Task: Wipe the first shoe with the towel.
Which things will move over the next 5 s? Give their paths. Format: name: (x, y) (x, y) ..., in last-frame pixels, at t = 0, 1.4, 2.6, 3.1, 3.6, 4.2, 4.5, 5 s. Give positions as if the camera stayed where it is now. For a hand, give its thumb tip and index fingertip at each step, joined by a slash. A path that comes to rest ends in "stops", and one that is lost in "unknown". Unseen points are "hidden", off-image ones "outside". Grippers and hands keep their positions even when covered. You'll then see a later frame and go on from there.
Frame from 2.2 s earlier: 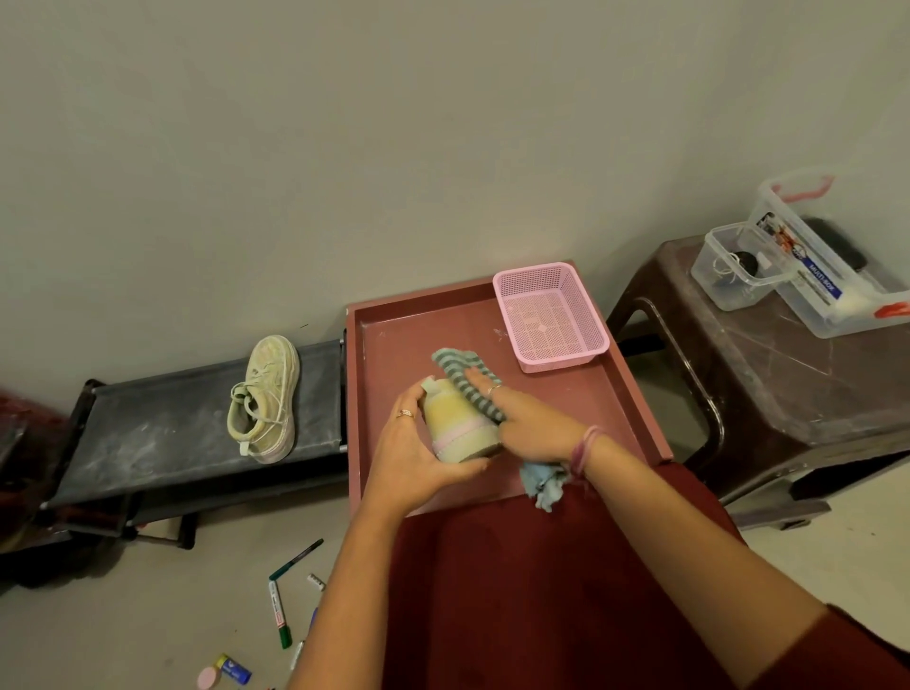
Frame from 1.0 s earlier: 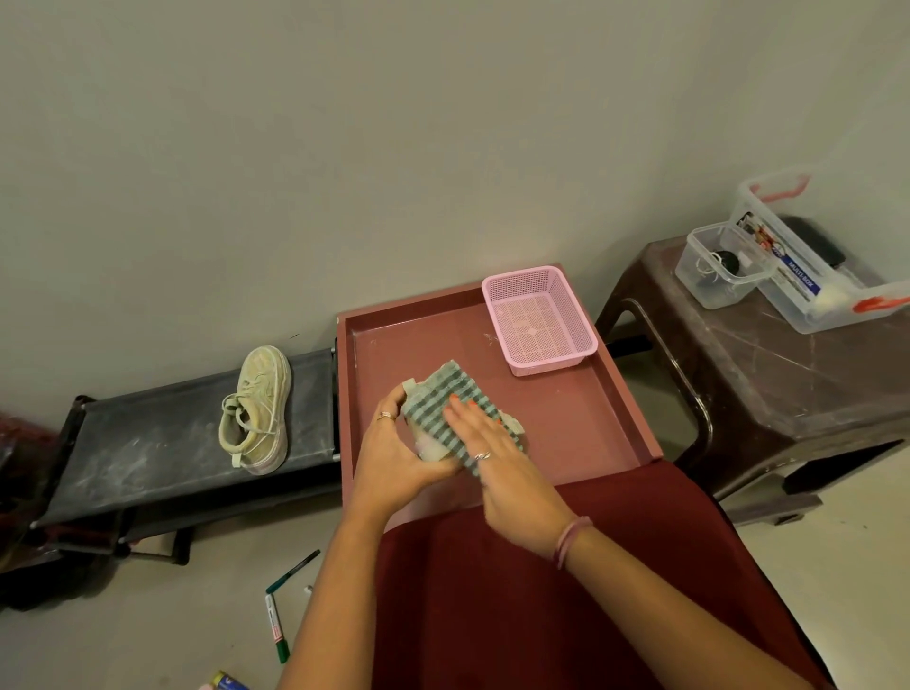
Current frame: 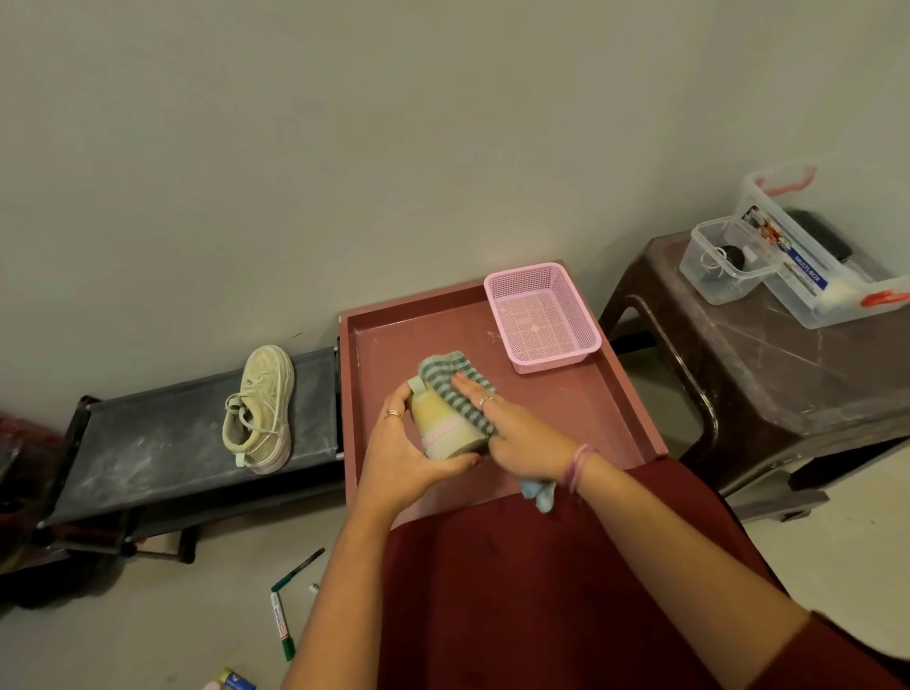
pale yellow sneaker: (449, 423) (453, 431) (462, 436) (459, 440) (456, 432) (455, 435) (469, 426) (459, 446)
green striped towel: (466, 394) (456, 415) (521, 415) (521, 414) (480, 435) (486, 420) (452, 438) (465, 413)
left hand: (478, 460)/(425, 380) (468, 474)/(414, 399) (479, 491)/(429, 409) (471, 495)/(411, 417) (471, 481)/(417, 404) (477, 484)/(420, 409) (477, 492)/(431, 416) (472, 503)/(428, 420)
right hand: (495, 431)/(460, 372) (483, 469)/(449, 401) (515, 470)/(505, 402) (524, 459)/(513, 394) (494, 502)/(468, 425) (503, 486)/(469, 414) (480, 479)/(434, 431) (480, 465)/(450, 401)

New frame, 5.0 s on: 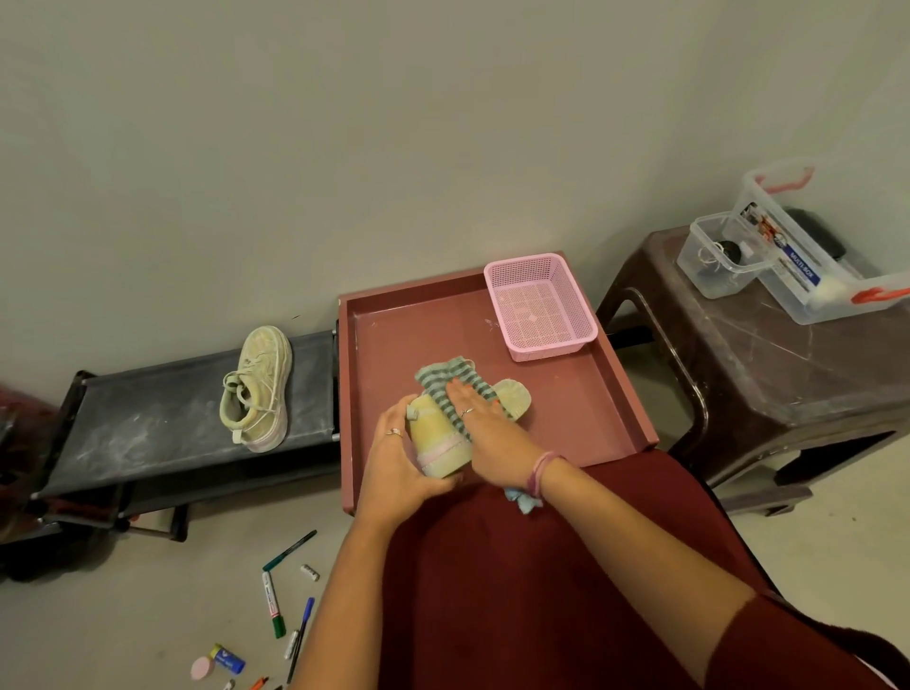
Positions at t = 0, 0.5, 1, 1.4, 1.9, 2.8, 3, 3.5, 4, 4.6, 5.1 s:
green striped towel: (462, 394) (460, 412) (489, 402) (454, 407) (443, 421) (467, 416) (494, 389) (496, 382) (485, 393) (476, 404) (490, 413)
left hand: (466, 481)/(425, 399) (450, 484)/(413, 401) (425, 484)/(394, 398) (423, 481)/(395, 402) (426, 494)/(390, 411) (454, 486)/(408, 414) (454, 487)/(409, 416) (457, 485)/(407, 418) (459, 484)/(408, 417) (459, 483)/(409, 417) (456, 482)/(423, 412)
right hand: (475, 445)/(448, 381) (477, 466)/(448, 396) (507, 445)/(479, 388) (480, 451)/(449, 391) (460, 468)/(428, 412) (480, 444)/(459, 398) (503, 433)/(484, 380) (504, 423)/(491, 369) (497, 431)/(487, 375) (485, 442)/(470, 389) (470, 468)/(477, 403)

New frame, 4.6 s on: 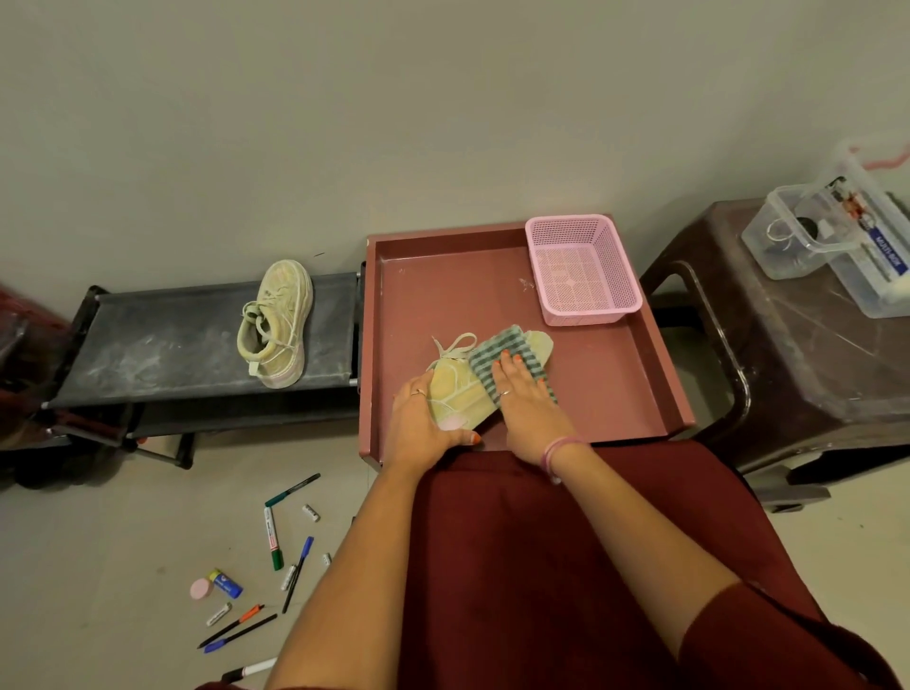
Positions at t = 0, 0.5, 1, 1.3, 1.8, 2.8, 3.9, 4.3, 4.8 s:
pale yellow sneaker: (478, 381) (487, 380) (495, 375) (501, 372) (502, 370) (488, 379) (474, 389) (487, 392) (483, 392)
green striped towel: (509, 363) (522, 373) (494, 358) (474, 367) (472, 373) (567, 363) (543, 387) (544, 396) (522, 379)
left hand: (483, 441)/(436, 369) (480, 440)/(452, 364) (481, 441)/(447, 362) (477, 429)/(443, 365) (473, 426)/(444, 360) (460, 431)/(449, 354) (475, 401)/(492, 363) (472, 403)/(492, 358) (479, 404)/(491, 360)
right hand: (514, 403)/(504, 346) (494, 428)/(509, 362) (486, 400)/(480, 345) (469, 414)/(456, 359) (469, 434)/(464, 393) (595, 395)/(569, 347) (530, 432)/(515, 399) (575, 399)/(542, 392) (529, 434)/(522, 427)

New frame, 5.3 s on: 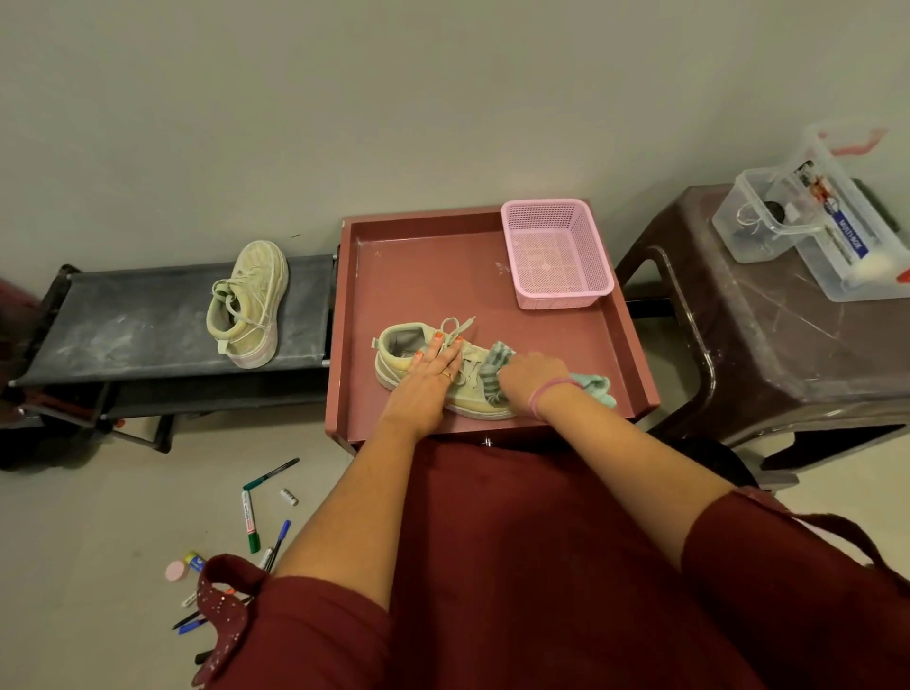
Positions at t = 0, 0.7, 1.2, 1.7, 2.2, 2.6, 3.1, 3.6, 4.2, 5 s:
pale yellow sneaker: (452, 373) (452, 372) (455, 370) (455, 370) (456, 367) (456, 369) (454, 370) (458, 372) (455, 370) (430, 353)
green striped towel: (505, 373) (523, 380) (501, 338) (524, 379) (485, 376) (516, 383) (489, 392) (586, 386) (538, 386) (489, 343)
left hand: (431, 390)/(459, 337) (431, 390)/(462, 337) (429, 390)/(461, 336) (431, 390)/(460, 336) (433, 393)/(461, 340) (434, 391)/(461, 338) (434, 391)/(460, 339) (449, 392)/(465, 342) (519, 433)/(448, 382) (464, 370)/(457, 378)
right hand: (508, 381)/(507, 382) (518, 421)/(506, 391) (529, 360)/(497, 328) (536, 410)/(519, 380) (489, 416)/(477, 384) (539, 385)/(522, 372) (511, 425)/(489, 390) (613, 385)/(585, 343) (544, 391)/(530, 366) (518, 379)/(498, 326)

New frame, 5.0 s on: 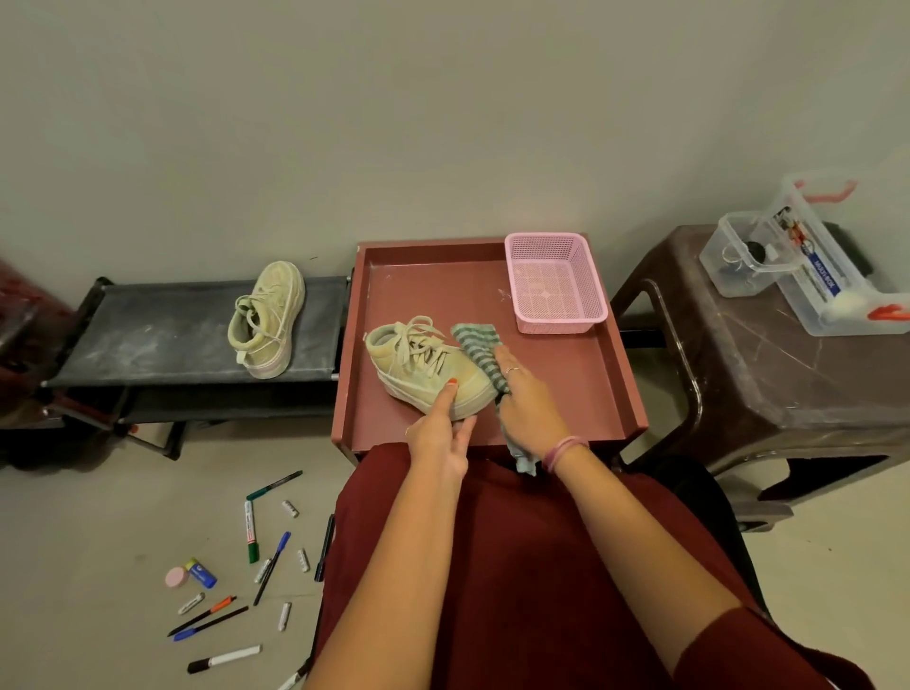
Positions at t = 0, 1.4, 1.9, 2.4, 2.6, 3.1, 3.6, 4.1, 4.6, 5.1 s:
pale yellow sneaker: (431, 368) (458, 377) (457, 372) (478, 377) (473, 376) (451, 368) (464, 358) stops
green striped towel: (486, 361) (485, 364) (503, 382) (493, 357) (484, 355) (460, 345) (451, 360) (478, 343) (461, 355) (428, 379)
left hand: (462, 386)/(455, 393) (479, 406)/(474, 409) (480, 414)/(482, 410) (464, 401)/(469, 410) (441, 383)/(455, 392) (455, 382)/(438, 392) (440, 395)/(436, 404) (435, 385)/(435, 400) (433, 387)/(432, 407) (433, 403)/(428, 418)
right hand: (512, 395)/(495, 346) (530, 409)/(493, 357) (495, 422)/(472, 395) (518, 419)/(493, 357) (508, 418)/(485, 353) (486, 411)/(462, 347) (476, 419)/(448, 354) (491, 409)/(473, 347) (481, 414)/(459, 351) (455, 419)/(414, 364)

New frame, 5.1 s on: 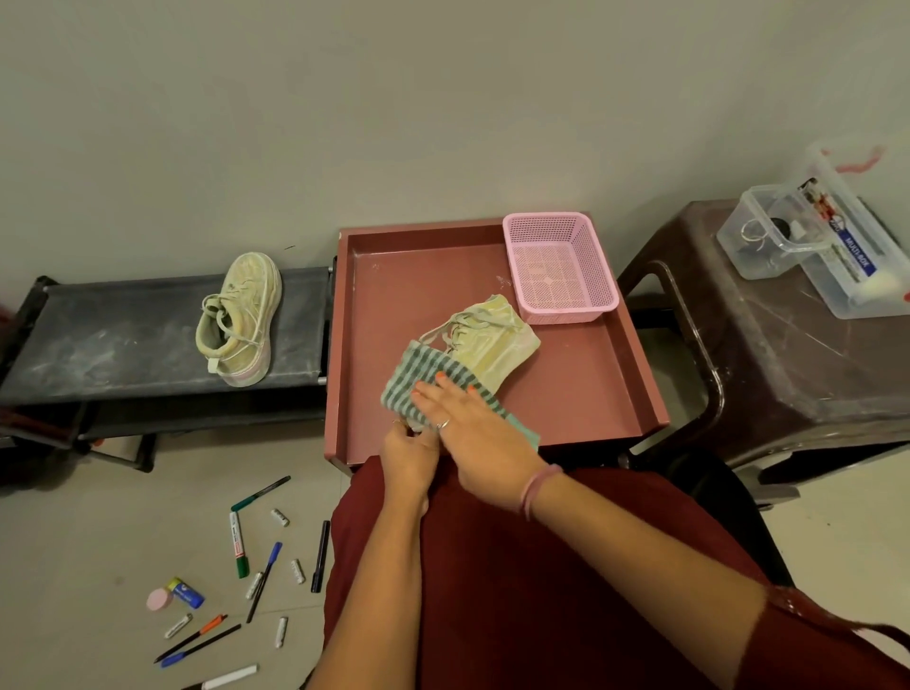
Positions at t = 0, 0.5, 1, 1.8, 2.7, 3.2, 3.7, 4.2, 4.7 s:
pale yellow sneaker: (473, 354) (475, 357) (476, 357) (460, 359) (461, 368) (463, 368) (466, 361) stops
green striped towel: (434, 387) (443, 375) (452, 371) (520, 330) (472, 324) (471, 329) (462, 345) (447, 361) (435, 374)
left hand: (439, 411)/(433, 428) (446, 405)/(435, 416) (451, 406)/(430, 406) (445, 392)/(409, 394) (454, 404)/(416, 399) (452, 405)/(421, 401) (453, 406)/(420, 402) (451, 402)/(423, 400) (448, 414)/(419, 405)
right hand: (467, 431)/(417, 372) (477, 431)/(431, 370) (488, 431)/(453, 364) (516, 365)/(502, 319) (488, 352)/(467, 314) (484, 357)/(470, 315) (477, 376)/(463, 329) (468, 395)/(445, 341) (474, 426)/(425, 367)

